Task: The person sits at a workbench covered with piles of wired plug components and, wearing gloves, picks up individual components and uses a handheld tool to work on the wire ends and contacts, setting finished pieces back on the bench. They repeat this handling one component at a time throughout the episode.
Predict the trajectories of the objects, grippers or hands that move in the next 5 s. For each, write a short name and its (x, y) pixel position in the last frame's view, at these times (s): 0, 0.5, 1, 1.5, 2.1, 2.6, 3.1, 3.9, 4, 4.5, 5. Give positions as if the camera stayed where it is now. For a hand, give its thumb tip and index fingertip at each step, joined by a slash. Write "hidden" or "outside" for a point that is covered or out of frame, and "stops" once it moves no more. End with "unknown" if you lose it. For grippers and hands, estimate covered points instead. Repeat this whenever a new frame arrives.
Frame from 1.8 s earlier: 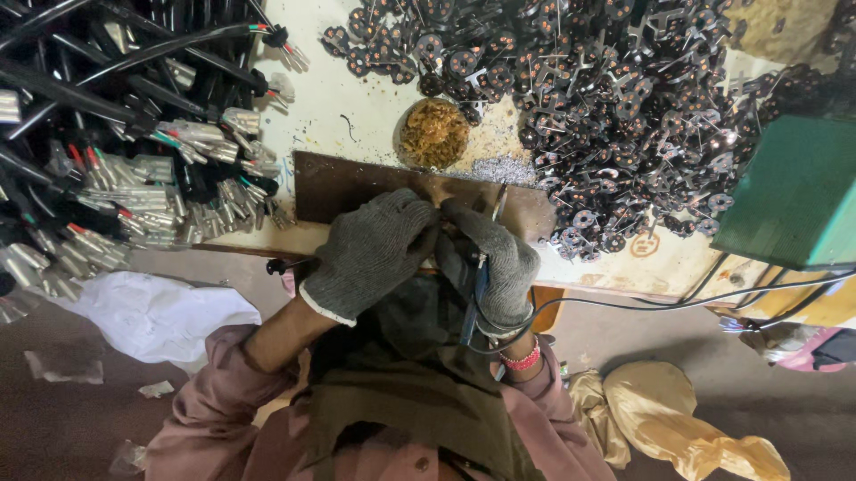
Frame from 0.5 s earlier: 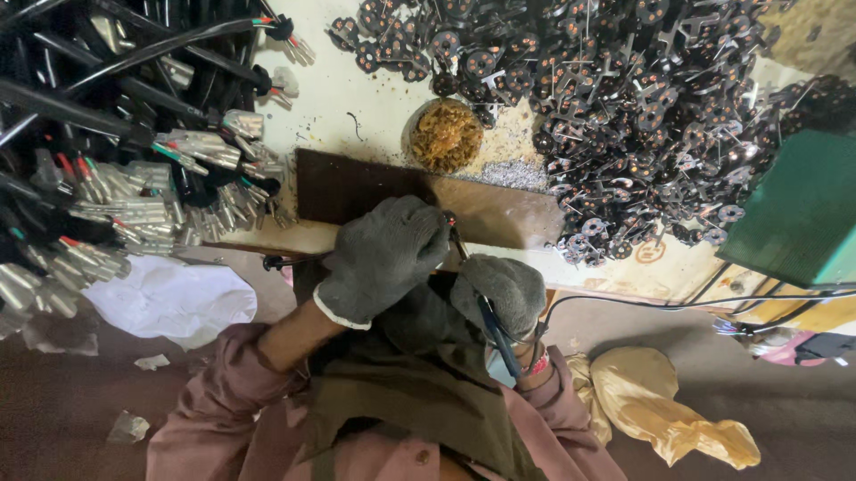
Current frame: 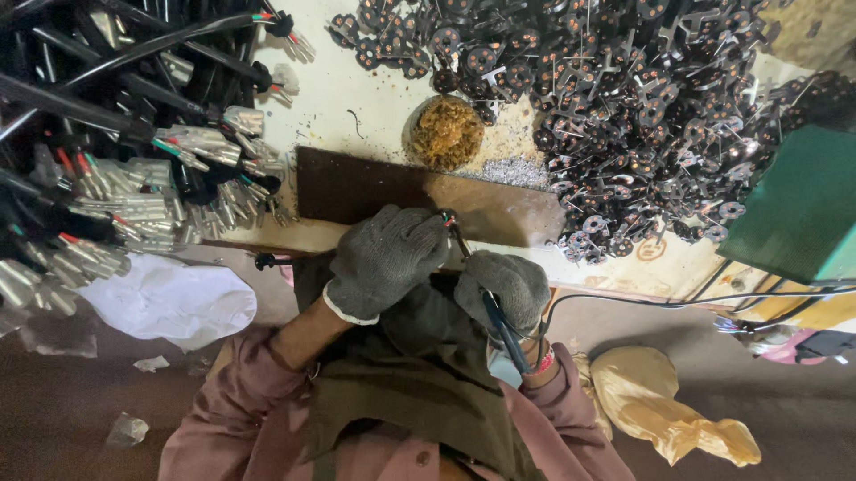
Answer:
soldering iron with blue handle: (488, 302) (499, 302) (505, 300) (502, 298) (552, 328) (554, 246) (543, 287) (460, 268) (482, 274) (517, 302) (502, 268)
short black cable with plug: (305, 258) (306, 256) (308, 259) (308, 259) (294, 254) (281, 245) (281, 243) (280, 245) (280, 243) (307, 246) (305, 246)
round black connector with copper contacts: (447, 216) (450, 215) (448, 219) (449, 216) (430, 214) (417, 204) (418, 199) (422, 202) (422, 202) (440, 217) (441, 217)
round black connector with copper contacts: hidden hidden hidden hidden hidden hidden (487, 231) (480, 213) (480, 203) (480, 189) (476, 189)
left hand: (440, 241)/(438, 226) (443, 230)/(438, 226) (445, 239)/(441, 229) (442, 239)/(440, 227) (425, 226)/(423, 216) (409, 214)/(405, 206) (407, 210)/(402, 207) (414, 219)/(411, 207) (415, 219)/(410, 207) (432, 230)/(429, 222) (431, 232)/(425, 223)
right hand: (454, 279)/(474, 271) (463, 275)/(474, 267) (474, 275)/(485, 266) (473, 276)/(486, 267) (516, 273)/(518, 257) (538, 185)/(549, 175) (504, 232)/(532, 227) (465, 262)/(458, 235) (485, 243)/(479, 221) (492, 274)/(499, 255) (475, 222)/(487, 213)

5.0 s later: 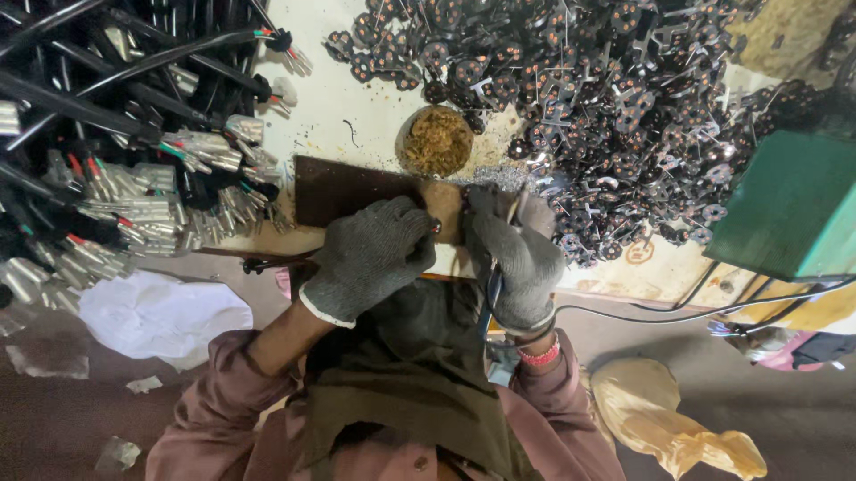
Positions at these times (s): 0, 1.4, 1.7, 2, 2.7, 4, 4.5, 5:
soldering iron with blue handle: (495, 274) (484, 271) (510, 325) (505, 297) (535, 291) (535, 322) (507, 283) (506, 288)
short black cable with plug: (302, 255) (280, 257) (303, 258) (312, 256) (526, 152) (426, 262) (406, 264) (398, 268)
round black connector with copper contacts: (435, 226) (416, 215) (442, 226) (446, 228) hidden hidden hidden hidden
left hand: (426, 240)/(420, 232) (409, 228)/(404, 221) (433, 232)/(426, 228) (435, 240)/(429, 230) (469, 169)/(473, 147) (425, 272)/(427, 254) (415, 282)/(419, 254) (426, 268)/(428, 252)
right hand: (469, 229)/(479, 220) (472, 233)/(471, 209) (492, 256)/(494, 241) (485, 262)/(480, 254) (539, 242)/(531, 233) (495, 251)/(499, 252) (457, 264)/(493, 245) (448, 262)/(488, 239)

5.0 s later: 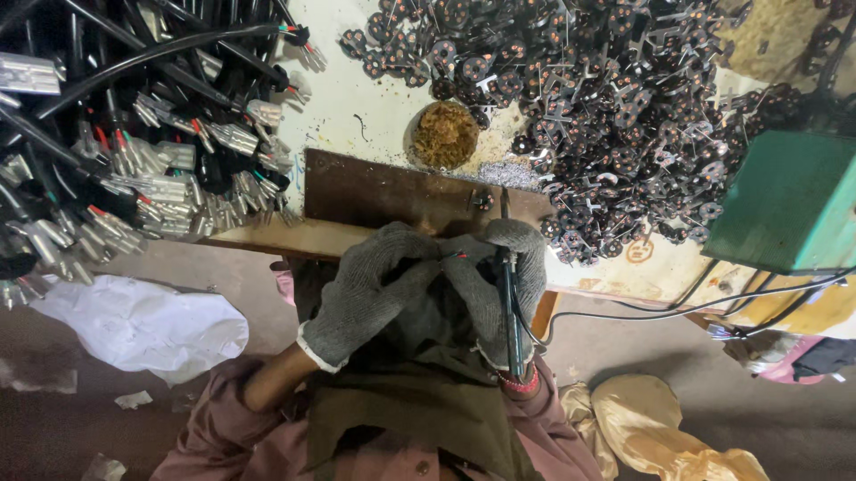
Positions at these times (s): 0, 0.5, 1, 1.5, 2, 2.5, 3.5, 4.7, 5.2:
soldering iron with blue handle: (508, 287) (493, 299) (507, 291) (511, 287) (520, 283) (501, 273) (506, 269) (490, 303) (498, 300)
short black cable with plug: (401, 267) (398, 257) (402, 277) (399, 275) (405, 268) (329, 236) (318, 260) stops
round black connector with copper contacts: (481, 200) (481, 200) (481, 200) (481, 200) (481, 200) (477, 209) (443, 209) (442, 209) (444, 201)
left hand: (429, 267)/(432, 251) (425, 261)/(427, 253) (433, 277)/(433, 270) (429, 268)/(430, 261) (445, 267)/(439, 258) (415, 174)/(405, 166) (423, 222)/(415, 216) (436, 237)/(432, 220) (441, 224)/(434, 217)
right hand: (450, 262)/(491, 239) (459, 267)/(478, 243) (493, 271)/(488, 251) (460, 284)/(492, 257) (467, 250)/(502, 237) (470, 225)/(501, 224) (463, 250)/(478, 234) (459, 280)/(470, 261) (463, 275)/(472, 258)

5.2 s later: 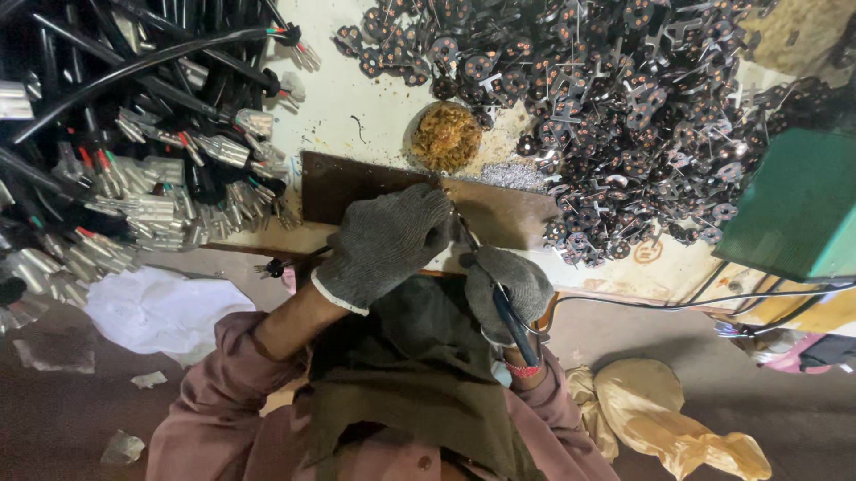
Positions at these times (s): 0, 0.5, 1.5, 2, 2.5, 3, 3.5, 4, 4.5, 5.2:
soldering iron with blue handle: (502, 297) (487, 298) (493, 300) (560, 295) (534, 323) (498, 269) (464, 287) (510, 285) (528, 276) (509, 288)
short black cable with plug: (318, 253) (319, 258) (318, 257) (321, 247) (322, 249) (322, 250) (323, 267) (334, 265) (397, 260) (414, 254)
round black connector with copper contacts: (447, 198) (447, 201) (449, 205) (450, 206) (452, 216) (451, 213) (450, 211) (448, 209) (450, 228) (451, 215)
left hand: (444, 220)/(437, 213) (440, 230)/(434, 216) (443, 231)/(440, 221) (442, 218)/(439, 210) (446, 225)/(437, 220) (446, 241)/(438, 212) (447, 216)/(434, 210) (441, 234)/(416, 225) (438, 260)/(440, 246) (447, 252)/(447, 242)
right hand: (467, 271)/(476, 254) (461, 272)/(475, 258) (465, 273)/(475, 261) (541, 287)/(541, 253) (516, 288)/(520, 267) (468, 222)/(489, 226) (445, 258)/(458, 247) (464, 252)/(503, 238) (464, 256)/(491, 244) (480, 259)/(497, 245)

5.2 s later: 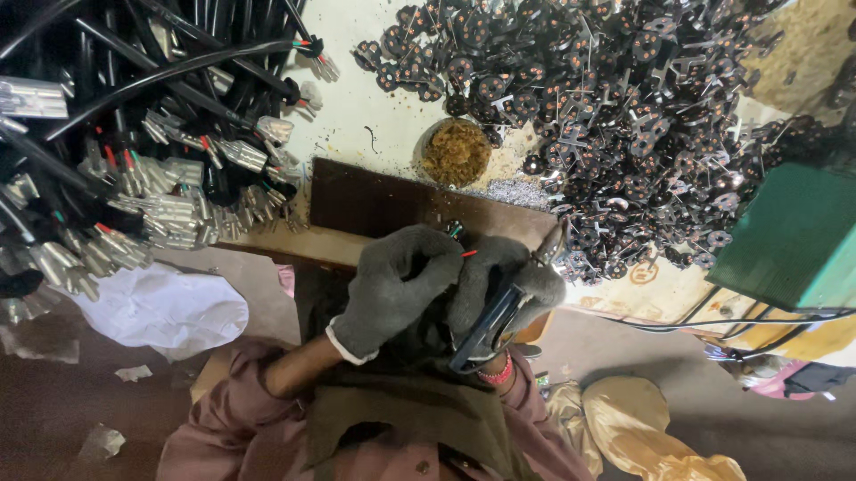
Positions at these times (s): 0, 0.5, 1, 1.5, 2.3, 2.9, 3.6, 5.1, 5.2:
soldering iron with blue handle: (506, 301) (514, 299) (481, 284) (482, 281) (491, 311) (467, 320) (476, 311) (509, 308) (537, 305)
short black cable with plug: (415, 263) (372, 237) (308, 255) (317, 262) stops
round black connector with copper contacts: (453, 227) (394, 172) hidden hidden (448, 219) (449, 221) stops
left hand: (448, 263)/(449, 253) (416, 213)/(411, 202) (426, 253)/(435, 238) (436, 236)/(432, 222) (440, 227)/(436, 212) (438, 247)/(439, 229) (441, 234)/(439, 220) (437, 236)/(444, 220) (436, 239)/(445, 222)
right hand: (479, 271)/(496, 258) (482, 258)/(509, 258) (448, 248)/(467, 234) (450, 236)/(471, 224) (462, 275)/(483, 251) (447, 293)/(451, 280) (458, 273)/(469, 277) (485, 267)/(497, 258) (509, 246)/(524, 238)

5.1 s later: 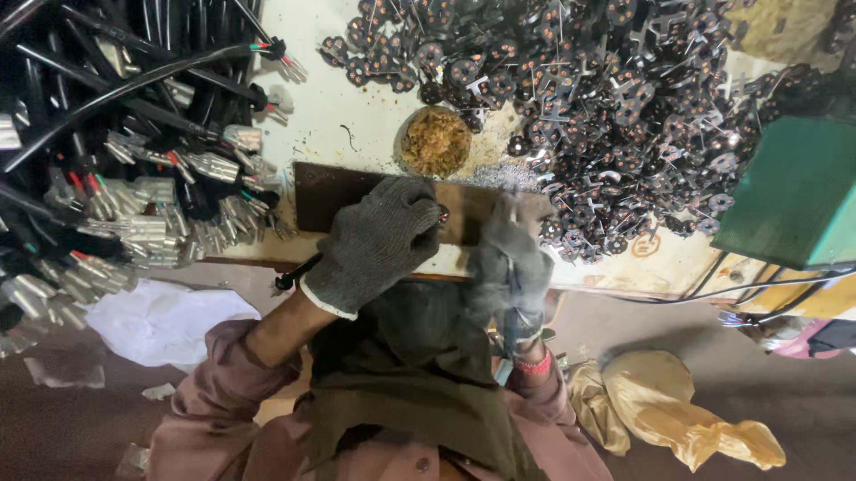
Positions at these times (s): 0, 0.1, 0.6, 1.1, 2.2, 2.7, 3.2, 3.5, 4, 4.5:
soldering iron with blue handle: (512, 294) (539, 288) (534, 262) (526, 271) (522, 301) (484, 262) (526, 273) (520, 274) (512, 278) (574, 299)
short black cable with plug: (313, 262) (313, 261) (301, 265) (300, 263) (329, 258) (401, 229) hidden hidden hidden hidden
round black connector with copper contacts: hidden hidden (480, 217) (493, 208) (482, 200) stops
left hand: (432, 228)/(437, 212) (431, 231)/(438, 214) (417, 232)/(417, 216) (419, 225)/(419, 212) (451, 241)/(444, 224) (408, 238)/(402, 208) outside (226, 195)/(153, 161) outside (436, 278)/(450, 252)
right hand: (484, 255)/(495, 244) (506, 231)/(520, 222) (502, 220)/(520, 211) (493, 227)/(510, 204) (509, 260)/(504, 259) (468, 250)/(468, 232) (518, 227)/(523, 222) (511, 222)/(505, 229) (512, 227)/(517, 219) (534, 239)/(550, 236)

